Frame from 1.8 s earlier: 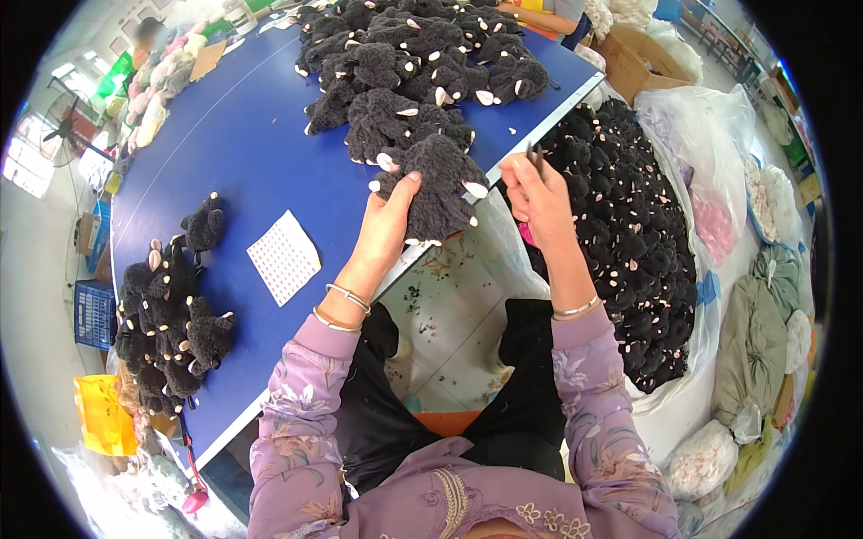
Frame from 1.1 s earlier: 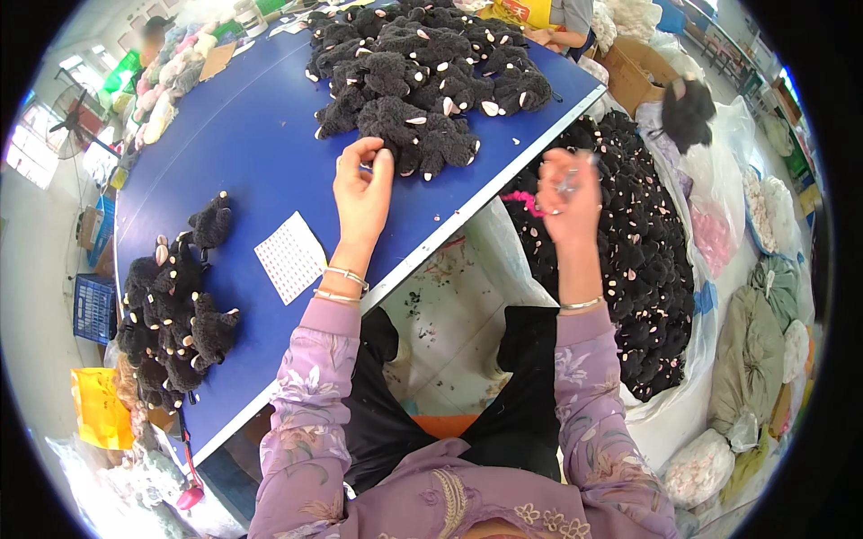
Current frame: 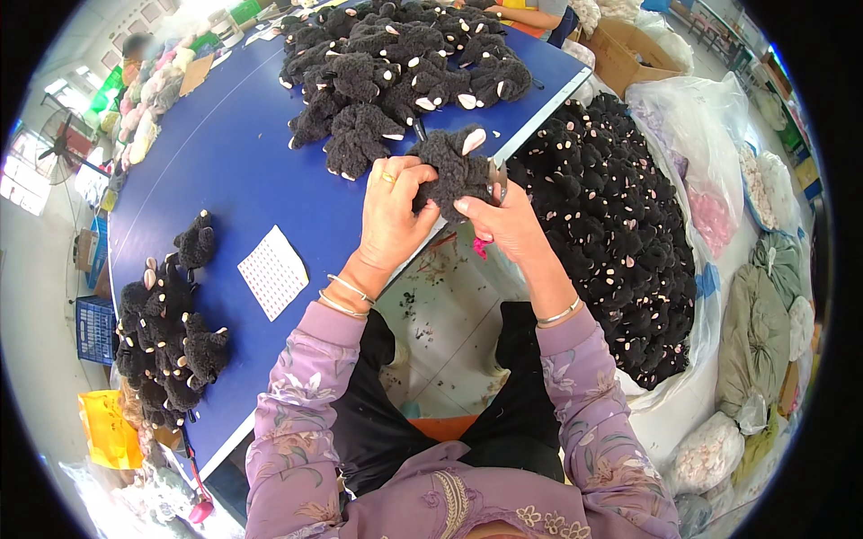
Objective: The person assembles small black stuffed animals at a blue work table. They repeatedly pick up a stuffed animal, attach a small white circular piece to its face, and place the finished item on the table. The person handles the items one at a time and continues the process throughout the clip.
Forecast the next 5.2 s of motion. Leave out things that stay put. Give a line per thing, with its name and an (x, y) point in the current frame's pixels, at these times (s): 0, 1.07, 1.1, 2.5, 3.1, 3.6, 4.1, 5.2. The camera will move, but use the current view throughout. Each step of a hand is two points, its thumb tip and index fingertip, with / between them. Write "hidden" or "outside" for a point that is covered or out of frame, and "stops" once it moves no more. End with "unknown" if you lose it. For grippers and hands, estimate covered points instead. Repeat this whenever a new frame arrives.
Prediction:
thread snips with pink cord: (498, 182) (513, 175) (512, 176) (491, 188) (516, 173) (460, 189) (460, 188) (547, 160)
black stuffed animal: (452, 172) (456, 192) (454, 195) (435, 187) (432, 187) (414, 178) (413, 179) (439, 181)
left hand: (426, 199)/(428, 174) (447, 195)/(464, 182) (452, 201)/(469, 188) (435, 169)/(442, 164) (446, 178)/(442, 165) (429, 167)/(428, 157) (429, 166)/(428, 158) (449, 174)/(450, 158)
right hand: (461, 200)/(463, 188) (486, 180)/(480, 171) (480, 184)/(474, 178) (461, 194)/(467, 196) (493, 180)/(487, 192) (453, 205)/(464, 212) (457, 201)/(470, 210) (521, 164)/(509, 159)

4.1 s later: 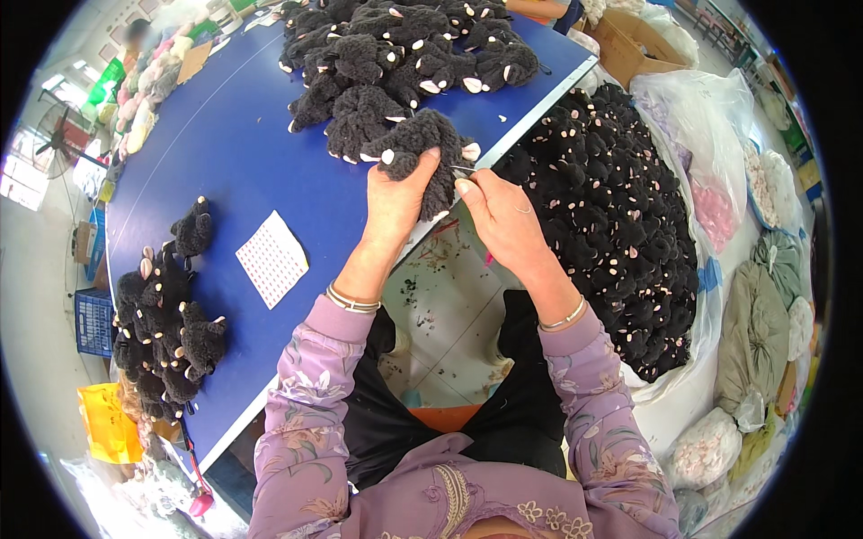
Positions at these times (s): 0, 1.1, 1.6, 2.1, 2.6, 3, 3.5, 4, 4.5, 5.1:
thread snips with pink cord: (467, 172) (555, 146) (573, 164) (514, 154) (532, 152) (544, 156) (539, 146) (540, 152) (531, 167) (573, 162)
black stuffed animal: (421, 159) (448, 162) (738, 131) (708, 225) stops
black stuffed animal: (360, 120) (360, 120) (369, 115) (438, 143) (480, 162) (492, 164) (483, 170) (480, 181) (470, 178) (701, 104)
left hand: (434, 149)/(433, 141) (455, 157)/(456, 142) (376, 132)/(354, 110) (415, 172)/(404, 158) (457, 180)/(447, 166) (459, 186)/(457, 146) (471, 192)/(474, 196) (473, 190)/(474, 189) (464, 183)/(451, 185) (345, 98)/(332, 87)
right hand: (464, 185)/(476, 195) (530, 149)/(517, 144) (584, 136)/(540, 136) (497, 149)/(486, 158) (499, 161)/(488, 150) (515, 150)/(502, 148) (517, 149)/(509, 136) (513, 150)/(515, 150) (505, 155)/(502, 159) (591, 135)/(549, 132)

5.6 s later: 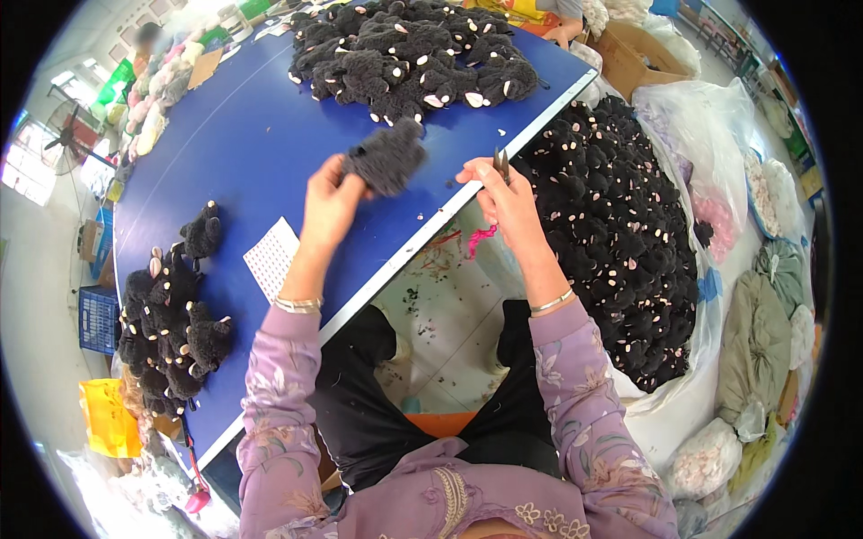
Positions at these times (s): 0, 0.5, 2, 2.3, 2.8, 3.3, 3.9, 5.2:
thread snips with pink cord: (502, 168) (478, 189) (480, 182) (489, 183) (547, 167) (496, 172) (482, 181) (458, 209)
black stuffed animal: (387, 159) (419, 189) (415, 197) (434, 174) (469, 144) hidden hidden hidden
black stuffed animal: (398, 102) (398, 102) (398, 102) (398, 102) (398, 102) (408, 104) (431, 189) (428, 204)
left hand: (360, 172)/(368, 168) (392, 191)/(407, 194) (411, 195)/(403, 174) (410, 192)/(412, 171) (409, 186)/(411, 175) (423, 126)/(409, 90) (438, 229)/(418, 194) (419, 194)/(421, 191)
right hand: (480, 168)/(468, 168) (451, 203)/(451, 193) (446, 188)/(442, 182) (455, 185)/(464, 170) (520, 153)/(515, 166) (476, 173)/(472, 180) (459, 181)/(460, 176) (437, 208)/(441, 200)

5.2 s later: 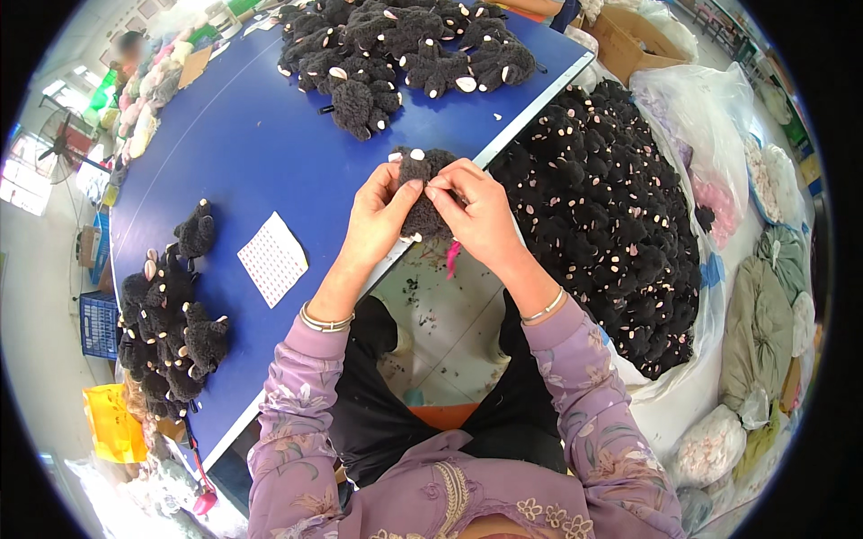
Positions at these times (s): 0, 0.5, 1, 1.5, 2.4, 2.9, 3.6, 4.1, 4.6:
thread snips with pink cord: (456, 197) (482, 183) (433, 188) (436, 185) (531, 149) (504, 159) (503, 155) (502, 167) (440, 209)
black stuffed animal: (425, 193) (412, 179) (410, 177) (414, 178) (430, 183) (447, 182) (463, 204) (390, 170) (391, 168)
left hand: (416, 183)/(418, 179) (392, 170)/(393, 175) (394, 172)/(391, 177) (400, 174)/(397, 178) (405, 178)/(406, 179) (435, 191)/(430, 172) (447, 218)/(451, 202) (381, 160)/(398, 151) (387, 160)/(399, 151)
right hand: (434, 197)/(438, 188) (478, 161)/(467, 189) (433, 193)/(446, 202) (434, 190)/(449, 199) (502, 146)/(496, 166) (474, 166)/(465, 157) (480, 162)/(466, 164) (469, 165)/(470, 173) (421, 207)/(435, 193)

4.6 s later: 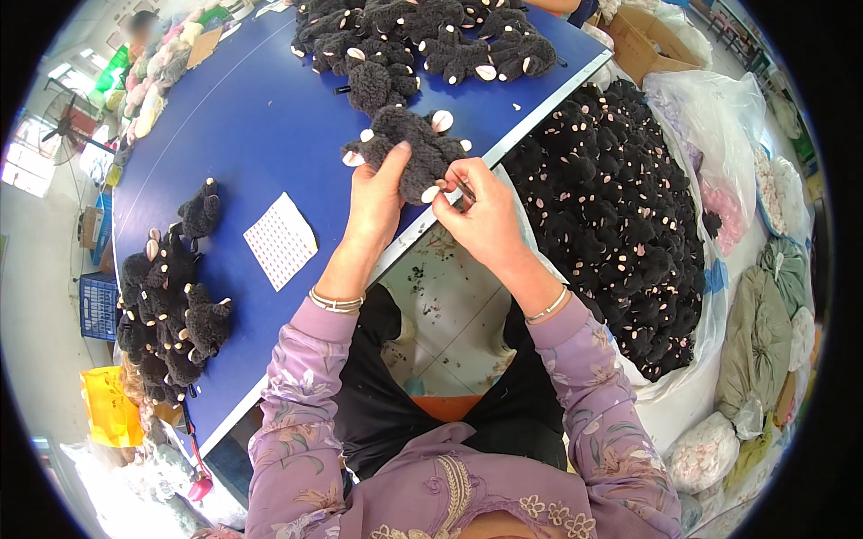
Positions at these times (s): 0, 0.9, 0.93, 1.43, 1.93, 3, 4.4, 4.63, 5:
thread snips with pink cord: (456, 195) (490, 178) (486, 182) (476, 182) (461, 207) (510, 158) (528, 147) (526, 149) (518, 165)
black stuffed animal: (409, 151) (385, 145) (385, 145) (404, 145) (402, 153) (454, 154) hidden hidden hidden
black stuffed animal: (379, 84) (379, 84) (379, 84) (379, 84) (379, 84) (379, 84) (383, 79) (395, 94) (436, 158)
left hand: (403, 143)/(415, 135) (384, 139)/(381, 126) (384, 139)/(382, 126) (422, 154)/(415, 139) (405, 150)/(405, 136) (438, 164)/(431, 163) (393, 96)/(361, 67) (383, 107)/(367, 90) (409, 163)/(402, 146)
right hand: (436, 193)/(451, 179) (455, 180)/(463, 182) (450, 185)/(458, 185) (445, 187)/(456, 179) (441, 212)/(455, 203) (480, 170)/(478, 159) (508, 144)/(493, 149) (505, 146)/(493, 151) (482, 171)/(486, 163)

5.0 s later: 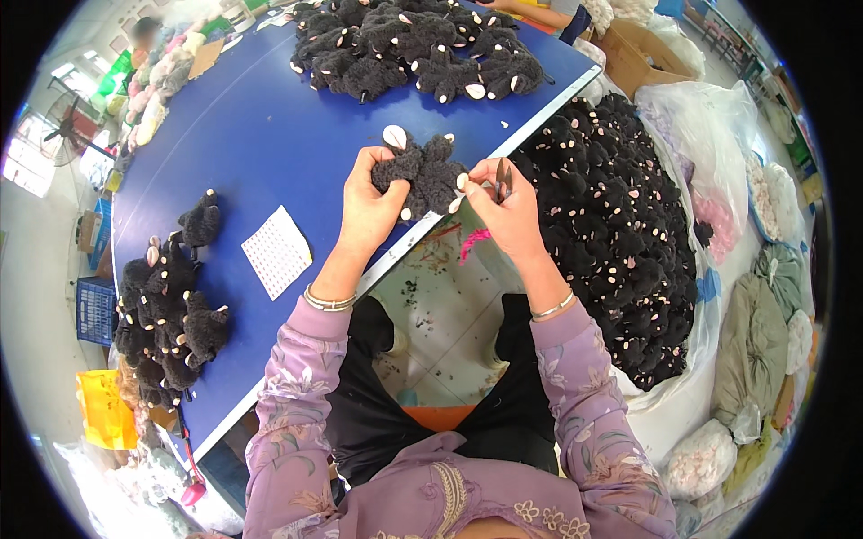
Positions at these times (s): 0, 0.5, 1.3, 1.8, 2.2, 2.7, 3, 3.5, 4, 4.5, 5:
thread snips with pink cord: (503, 181) (487, 191) (475, 192) (449, 227) (496, 179) (501, 175) (502, 177) (531, 169) (521, 164) (514, 174) (519, 162)
black stuffed animal: (423, 175) (432, 182) (418, 170) (408, 181) (433, 201) (444, 178) (443, 178) (443, 174) (458, 189) (448, 209) (467, 224)
left hand: (399, 180)/(393, 163) (409, 181)/(405, 167) (393, 166)/(391, 160) (381, 167)/(380, 157) (403, 184)/(408, 172) (420, 162)/(419, 145) (435, 181)/(430, 168) (430, 181)/(433, 170) (443, 204)/(448, 181) (448, 201)/(452, 185) (462, 234)/(467, 200)
right hand: (468, 187)/(472, 179) (465, 202)/(475, 198) (445, 199)/(458, 186) (432, 232)/(438, 224) (463, 188)/(471, 170) (464, 181)/(467, 167) (463, 179)/(464, 166) (496, 165)/(492, 161) (493, 163)/(490, 177) (503, 156)/(492, 180) (491, 155)/(492, 172)

